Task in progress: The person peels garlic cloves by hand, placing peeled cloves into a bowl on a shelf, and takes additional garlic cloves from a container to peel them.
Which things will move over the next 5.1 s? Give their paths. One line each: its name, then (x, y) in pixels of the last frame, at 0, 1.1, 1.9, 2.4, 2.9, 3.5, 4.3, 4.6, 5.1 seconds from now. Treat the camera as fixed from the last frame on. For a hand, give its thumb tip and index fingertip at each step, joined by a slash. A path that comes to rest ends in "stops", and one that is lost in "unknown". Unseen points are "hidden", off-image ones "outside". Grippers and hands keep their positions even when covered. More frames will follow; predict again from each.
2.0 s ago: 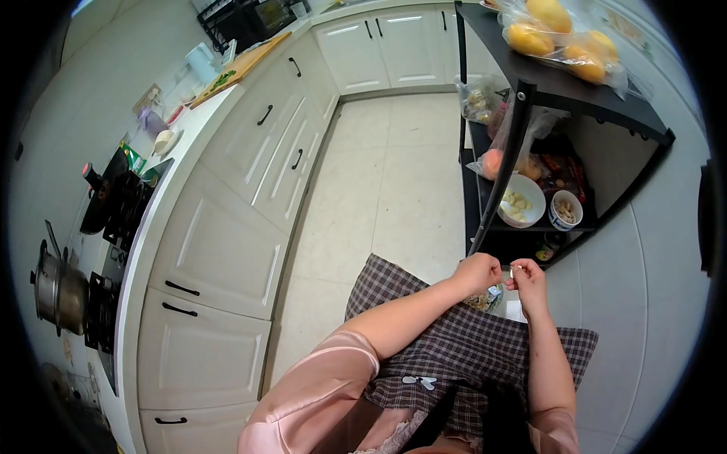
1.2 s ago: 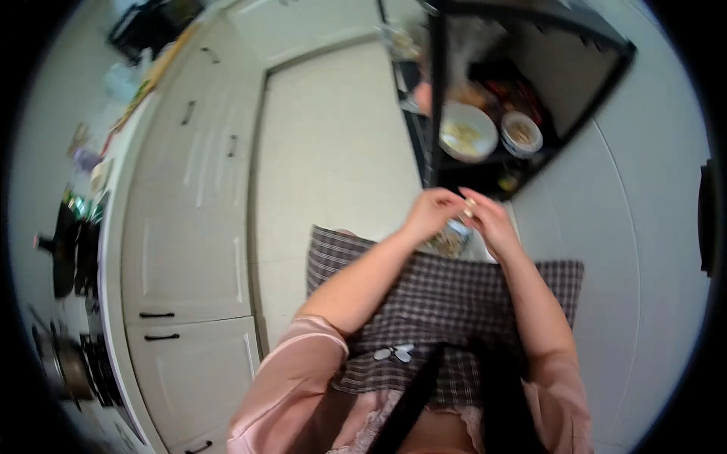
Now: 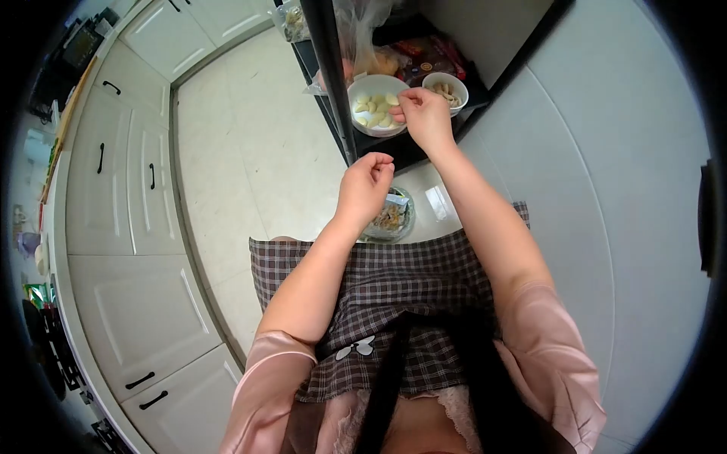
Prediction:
garlic clove: hidden hidden hidden hidden hidden (391, 189) (402, 168) stops
handful of unpeeled garlic cloves: hidden hidden hidden (454, 80) (418, 131) (405, 187) (423, 165) (423, 167) (416, 171)
left hand: (391, 168)/(389, 163) (402, 198)/(400, 193) (403, 200)/(399, 194) (410, 195)/(406, 192) (390, 147)/(410, 154) (386, 164)/(406, 180) (396, 174)/(399, 171) (394, 177)/(394, 179) (388, 179)/(388, 180)
right hand: (401, 96)/(396, 98) (442, 91)/(444, 83) (438, 93)/(433, 85) (448, 81)/(448, 74) (416, 135)/(413, 129) (397, 192)/(391, 185) (408, 166)/(405, 166) (406, 170)/(404, 170) (399, 176)/(398, 174)

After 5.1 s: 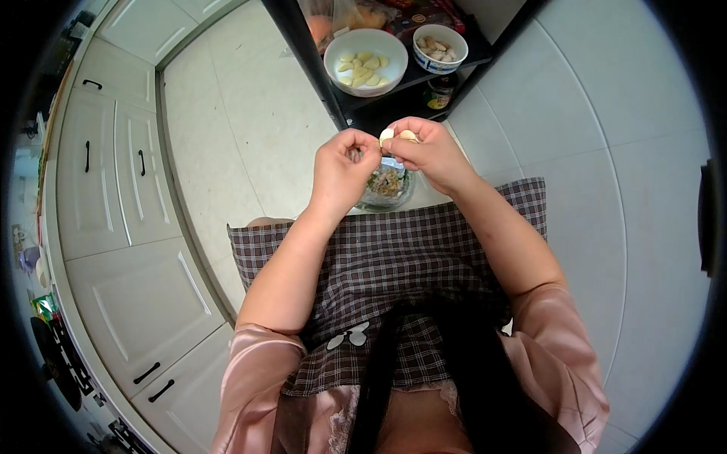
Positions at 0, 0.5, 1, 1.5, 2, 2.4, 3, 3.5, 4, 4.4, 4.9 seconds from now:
left hand: (375, 147)/(375, 148) (356, 133)/(356, 133) (369, 138)/(370, 137) (365, 134)/(369, 142) (375, 143)/(374, 146) (339, 126)/(349, 137) (373, 147)/(373, 145) (368, 150)/(367, 151) (353, 135)/(353, 136) (375, 144)/(372, 129) (356, 129)/(353, 126)
right hand: (388, 143)/(387, 140) (392, 146)/(384, 143) (387, 141)/(382, 139) (382, 149)/(378, 142) (389, 141)/(382, 135) (382, 152)/(374, 144) (385, 151)/(378, 135) (383, 149)/(374, 133) (386, 135)/(374, 124) (383, 143)/(376, 133) (385, 143)/(377, 125)

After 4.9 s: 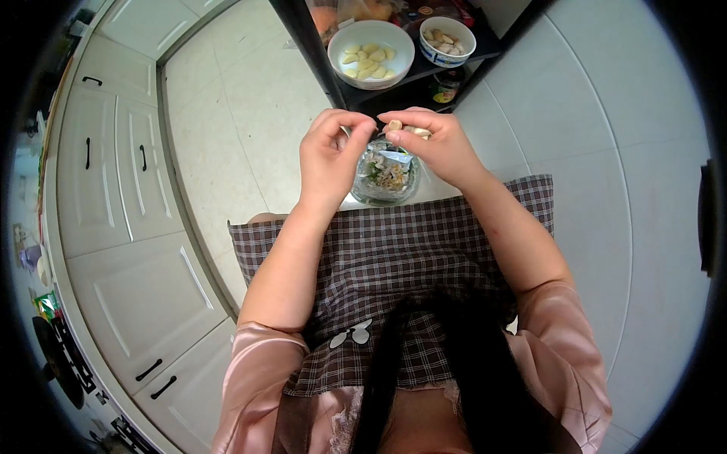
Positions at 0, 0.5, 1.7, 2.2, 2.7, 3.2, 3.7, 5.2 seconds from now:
garlic clove: (394, 125) (392, 134) (390, 125) (398, 114) (387, 125) (386, 125) (386, 128) (380, 133)
left hand: (362, 122)/(359, 119) (384, 139)/(382, 133) (378, 136)/(374, 132) (369, 134)/(368, 128) (386, 138)/(377, 128) (377, 137)/(376, 129) (383, 138)/(376, 132) (374, 137)/(377, 132)
right hand: (393, 137)/(384, 118) (392, 142)/(391, 133) (400, 120)/(392, 122) (409, 110)/(398, 106) (398, 128)/(390, 118) (394, 132)/(385, 119) (394, 137)/(390, 124) (387, 141)/(389, 134)

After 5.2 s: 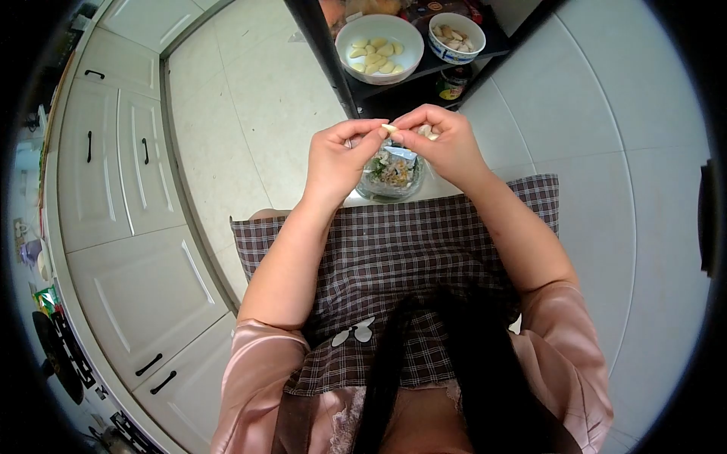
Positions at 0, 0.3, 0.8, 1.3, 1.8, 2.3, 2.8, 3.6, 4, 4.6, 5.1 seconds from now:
garlic clove: (389, 128) (389, 127) (389, 126) (387, 126) (394, 125) (391, 124) (406, 69) hidden hidden hidden hidden
garlic clove: hidden hidden hidden hidden hidden hidden hidden (384, 134) (393, 132) (398, 134) (399, 127)
left hand: (382, 132)/(385, 127) (384, 134)/(387, 128) (381, 130)/(383, 124) (377, 129)/(380, 127) (391, 134)/(390, 129) (360, 118)/(358, 134) (397, 151)/(404, 144) (372, 125)/(388, 119) (383, 135)/(378, 133) (393, 140)/(395, 141) (381, 137)/(386, 137)
right hand: (396, 136)/(398, 129) (395, 137)/(399, 130) (396, 135)/(398, 131) (395, 135)/(394, 127) (399, 127)/(394, 120) (399, 120)/(395, 118) (416, 69)/(415, 65) (391, 144)/(383, 130) (396, 141)/(400, 130) (402, 143)/(408, 134) (401, 132)/(404, 126)

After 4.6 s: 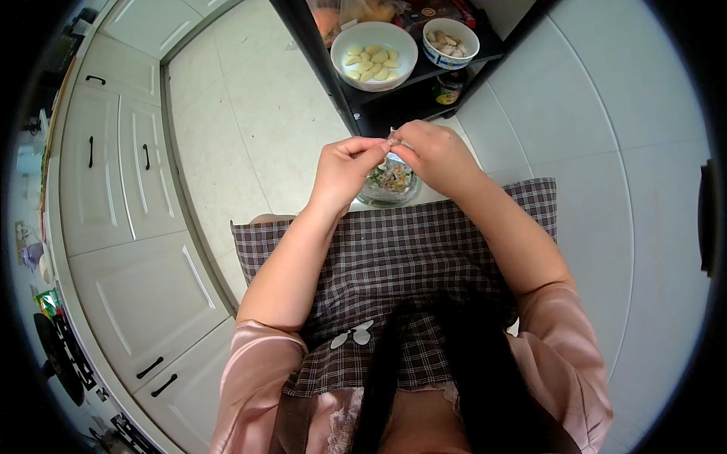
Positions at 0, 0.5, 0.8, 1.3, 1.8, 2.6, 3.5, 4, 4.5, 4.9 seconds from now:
garlic clove: (392, 140) (392, 133) (400, 127) (390, 139) (390, 132) (392, 136) (391, 131) (396, 125) (391, 132) (386, 138)
left hand: (386, 146)/(389, 147) (375, 144)/(380, 143) (374, 143)/(376, 141) (385, 143)/(386, 138) (366, 135)/(371, 136) (385, 141)/(383, 134) (375, 135)/(373, 135) (380, 157)/(381, 152) (385, 146)/(387, 144) (376, 144)/(373, 146)
right hand: (396, 149)/(401, 140) (394, 138)/(398, 132) (400, 131)/(399, 124) (398, 145)/(392, 129) (396, 137)/(389, 121) (397, 148)/(384, 125) (393, 139)/(384, 120) (398, 130)/(396, 116) (395, 137)/(391, 124) (392, 141)/(386, 134)

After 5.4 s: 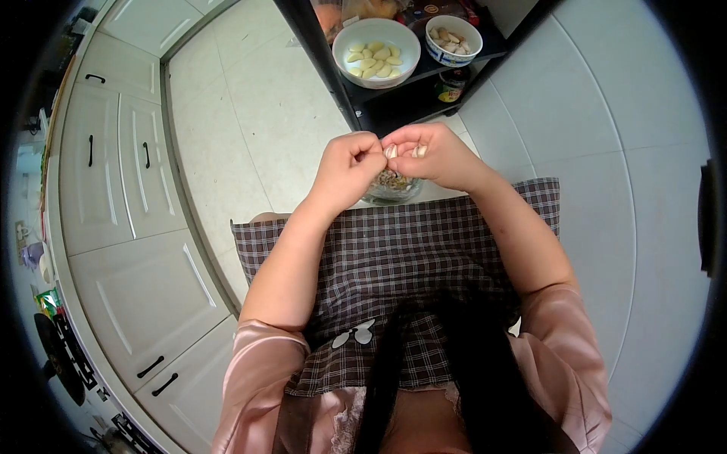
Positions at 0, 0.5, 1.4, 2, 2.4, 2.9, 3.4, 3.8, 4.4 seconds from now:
garlic clove: (391, 152) (392, 162) (401, 111) hidden hidden hidden hidden hidden hidden
garlic clove: hidden hidden hidden hidden (405, 128) (391, 125) (395, 125) (389, 131) (391, 124)
handful of unpeeled garlic cloves: (419, 151) (419, 157) (430, 138) (425, 107) (414, 135) (417, 145) (428, 127) hidden hidden
left hand: (378, 160)/(374, 168) (365, 162)/(364, 169) (382, 160)/(382, 163) (388, 152)/(385, 151) (402, 144)/(400, 122) (386, 129)/(385, 125) (384, 136)/(385, 132) (382, 139)/(379, 141) (374, 136)/(377, 136)
right hand: (390, 166)/(383, 149) (393, 176)/(386, 156) (416, 107)/(393, 109) (417, 78)/(393, 79) (418, 114)/(393, 112) (403, 122)/(393, 123) (403, 123)/(394, 121) (395, 128)/(386, 128) (399, 125)/(386, 119)

